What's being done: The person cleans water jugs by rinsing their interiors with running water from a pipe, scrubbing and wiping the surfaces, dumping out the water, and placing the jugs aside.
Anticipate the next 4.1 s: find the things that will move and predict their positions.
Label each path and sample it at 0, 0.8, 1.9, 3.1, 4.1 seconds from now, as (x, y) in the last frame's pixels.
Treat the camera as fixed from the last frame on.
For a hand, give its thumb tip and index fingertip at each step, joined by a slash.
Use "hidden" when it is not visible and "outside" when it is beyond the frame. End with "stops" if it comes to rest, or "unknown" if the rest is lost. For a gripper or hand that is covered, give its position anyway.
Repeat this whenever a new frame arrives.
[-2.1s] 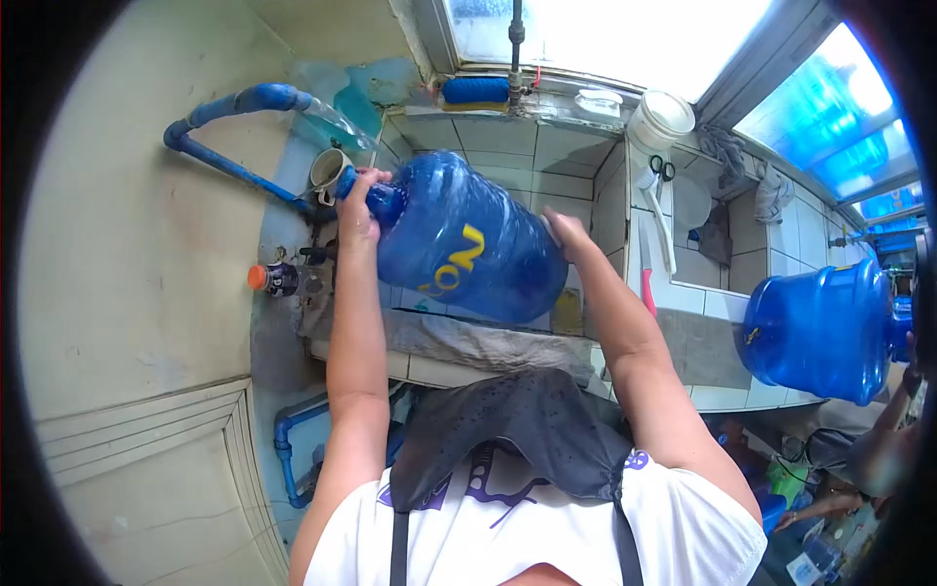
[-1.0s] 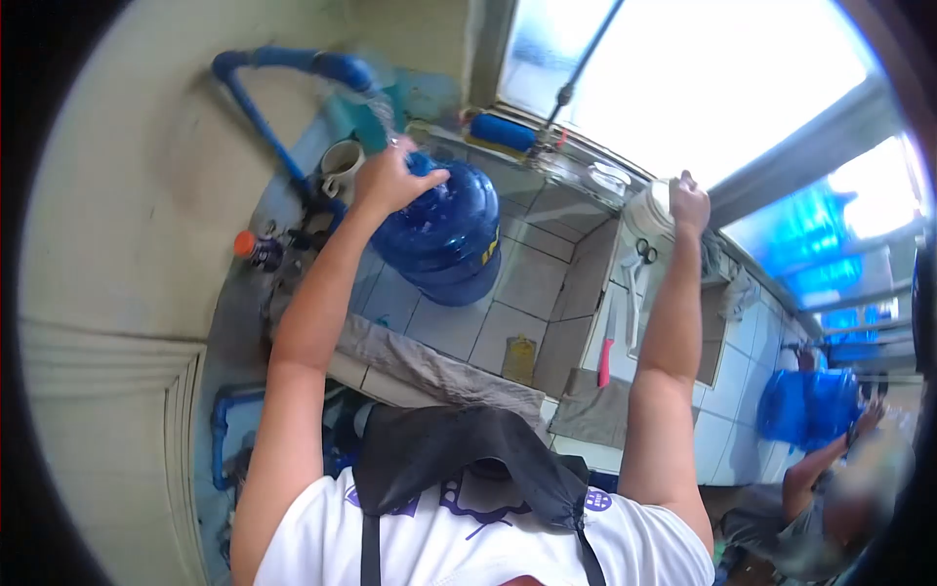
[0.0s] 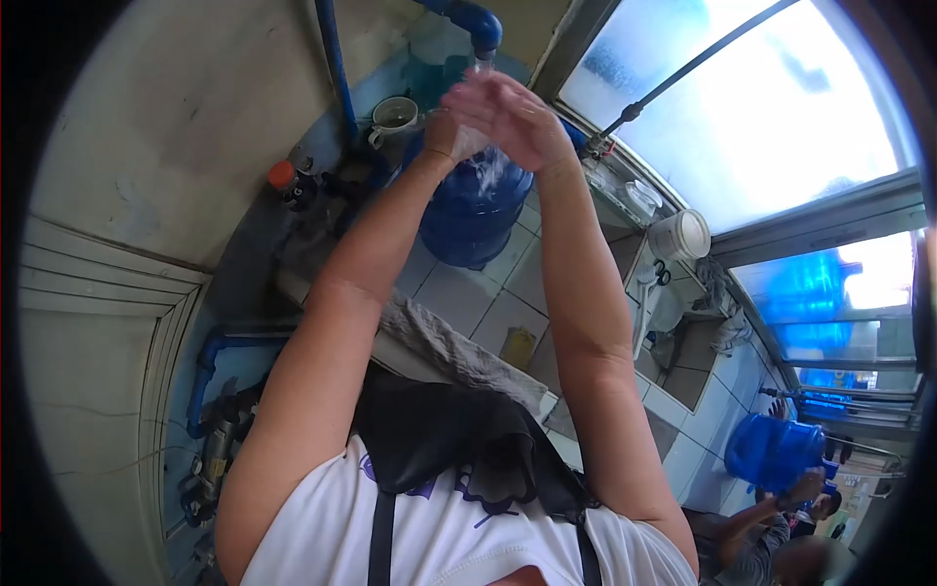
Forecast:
blue water jug with yellow lettering: (468, 202) (464, 214) (466, 205) (482, 216) (492, 225)
small blue jug cap: hidden hidden (497, 117) (511, 134) (499, 143)
left hand: (476, 121)/(472, 109) (539, 139)/(500, 136) (525, 65)/(493, 95) (518, 130)/(508, 125) (498, 139)/(487, 129)
right hand: (510, 81)/(479, 74) (451, 178)/(489, 130) (442, 160)/(467, 136) (488, 143)/(515, 125) (482, 152)/(493, 134)

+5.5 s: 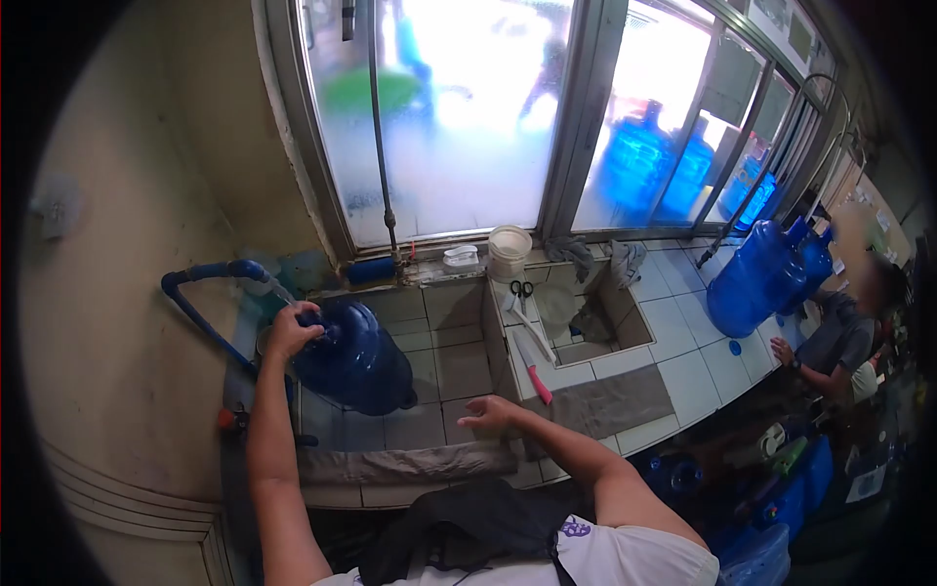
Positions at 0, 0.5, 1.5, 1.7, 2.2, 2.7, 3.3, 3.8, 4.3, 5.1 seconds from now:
blue water jug with yellow lettering: (351, 359) (356, 350) (357, 349) (358, 351) (357, 349) (358, 341) (398, 343) (388, 352) (395, 347) (368, 279)
small blue jug cap: (309, 318) (305, 313) (305, 314) (306, 314) (306, 316) (316, 319) (293, 306) hidden hidden hidden
left hand: (322, 335)/(319, 315) (320, 313)/(307, 303) (319, 313)/(306, 303) (320, 313)/(307, 303) (320, 314)/(308, 304) (327, 317)/(313, 305) (308, 289)/(303, 295) (242, 369)/(251, 365) (265, 381)/(271, 374) (371, 345)/(374, 326)
right hand: (460, 425)/(467, 407) (470, 436)/(480, 428) (471, 432)/(479, 424) (472, 432)/(480, 425) (472, 435)/(479, 429) (462, 427)/(473, 432) (488, 338)/(464, 352) (479, 336)/(472, 321) (465, 323)/(476, 292) (372, 306)/(337, 208)

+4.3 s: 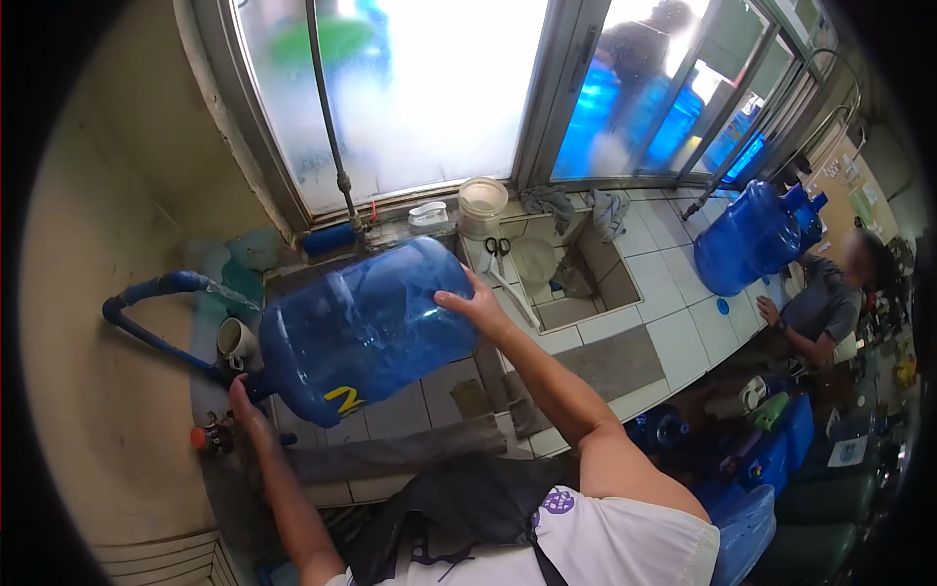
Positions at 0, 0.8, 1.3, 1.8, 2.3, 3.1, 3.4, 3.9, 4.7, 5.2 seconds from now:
blue water jug with yellow lettering: (363, 330) (321, 266) (254, 347) (360, 256) (333, 355) (312, 360) (315, 345) (318, 341) stops
left hand: (231, 385)/(237, 375) (336, 330)/(338, 306) unknown
right hand: (440, 299)/(449, 259) (325, 322)/(256, 202) (271, 350)/(189, 223) (405, 238)/(431, 160) (388, 308)/(394, 314) (272, 310)/(271, 316) (435, 401)/(440, 395) (455, 405)/(464, 401) stops

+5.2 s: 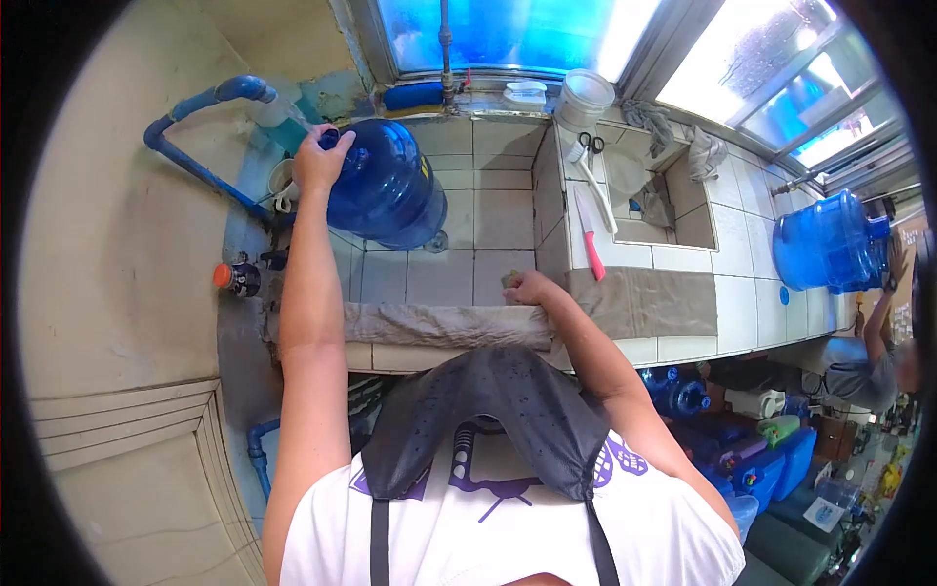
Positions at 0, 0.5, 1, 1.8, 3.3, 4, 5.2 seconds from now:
blue water jug with yellow lettering: (382, 185) (383, 186) (430, 190) (419, 198) (437, 91) (278, 149) (366, 212)
left hand: (351, 133)/(331, 130) (350, 133)/(330, 132) (443, 174)/(421, 152) (231, 207)/(247, 207) (397, 187)/(414, 175) unknown
right hand: (502, 294)/(512, 293) (501, 295)/(510, 292) (516, 233)/(493, 264) (553, 174)/(537, 165) (421, 155)/outside (355, 183)/(213, 76) (356, 183)/(370, 135)

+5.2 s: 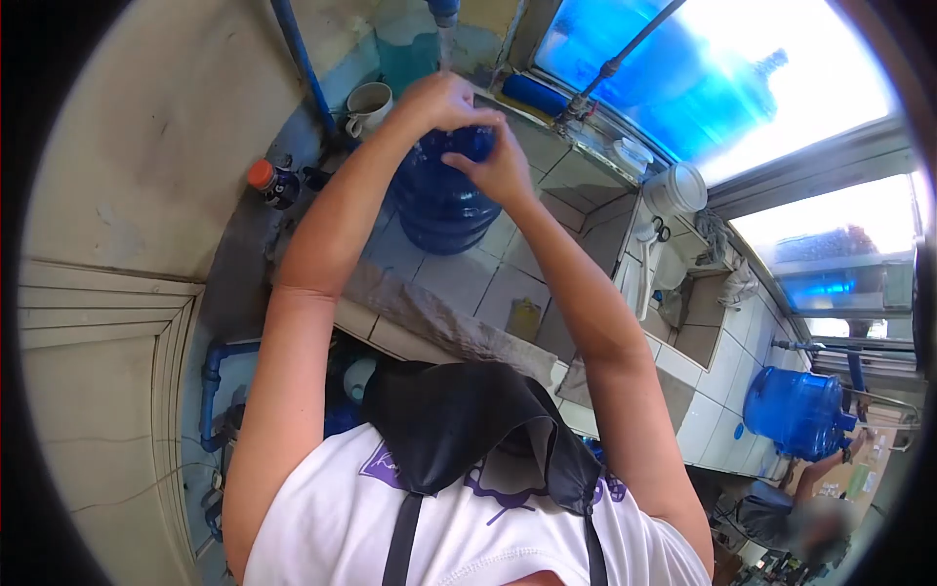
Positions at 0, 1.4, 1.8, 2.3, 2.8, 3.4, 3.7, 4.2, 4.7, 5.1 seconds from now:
blue water jug with yellow lettering: (447, 188) (563, 161) (554, 147) (499, 207) (490, 201) (472, 168) (467, 167) (478, 176) (482, 168) (482, 165)
small blue jug cap: hidden (442, 213) (425, 176) (446, 74) (476, 139) (445, 88) (434, 82) (445, 94) stops
left hand: (496, 121)/(456, 114) (453, 168)/(469, 196) (437, 130)/(461, 136) (477, 73)/(470, 76) (482, 154)/(497, 125) (461, 100)/(454, 77) (457, 90)/(439, 67) (467, 96)/(452, 78) (470, 101)/(453, 85) (472, 101)/(455, 85)
right hand: (453, 154)/(492, 116) (720, 217)/(708, 201) (690, 214)/(678, 196) (522, 161)/(538, 152) (459, 173)/(506, 131) (523, 306)/(537, 298) (513, 316)/(527, 316) (512, 325)/(523, 319) stops

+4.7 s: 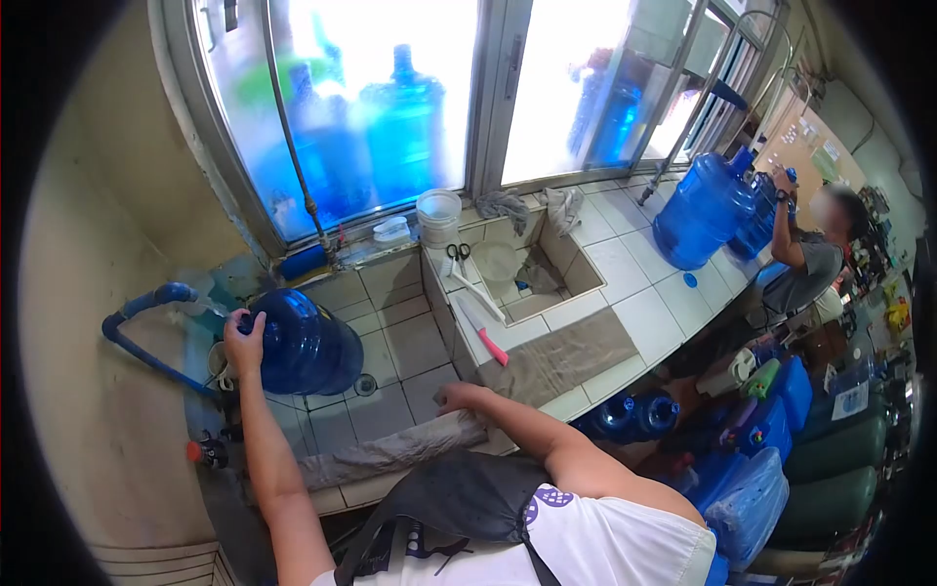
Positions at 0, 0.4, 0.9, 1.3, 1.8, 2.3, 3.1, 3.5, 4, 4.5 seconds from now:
blue water jug with yellow lettering: (305, 344) (302, 343) (300, 347) (290, 351) (291, 351) (347, 333) (350, 348) (355, 331) (345, 271) (337, 233)
left hand: (260, 314)/(245, 313) (260, 313)/(246, 312) (262, 314)/(247, 313) (263, 315)/(247, 313) (264, 312)/(247, 313) (354, 307)/(334, 296) (223, 395)/(234, 390) (252, 398)/(263, 391) (322, 356)/(331, 340) (348, 304)/(357, 283)
right hand: (438, 417)/(445, 407) (437, 418)/(445, 408) (439, 417)/(445, 407) (443, 415)/(449, 408) (440, 410)/(447, 403) (415, 351)/(415, 382) (422, 307)/(425, 295) (410, 292)/(421, 251) (354, 283)/(330, 178) (332, 294)/(242, 185)

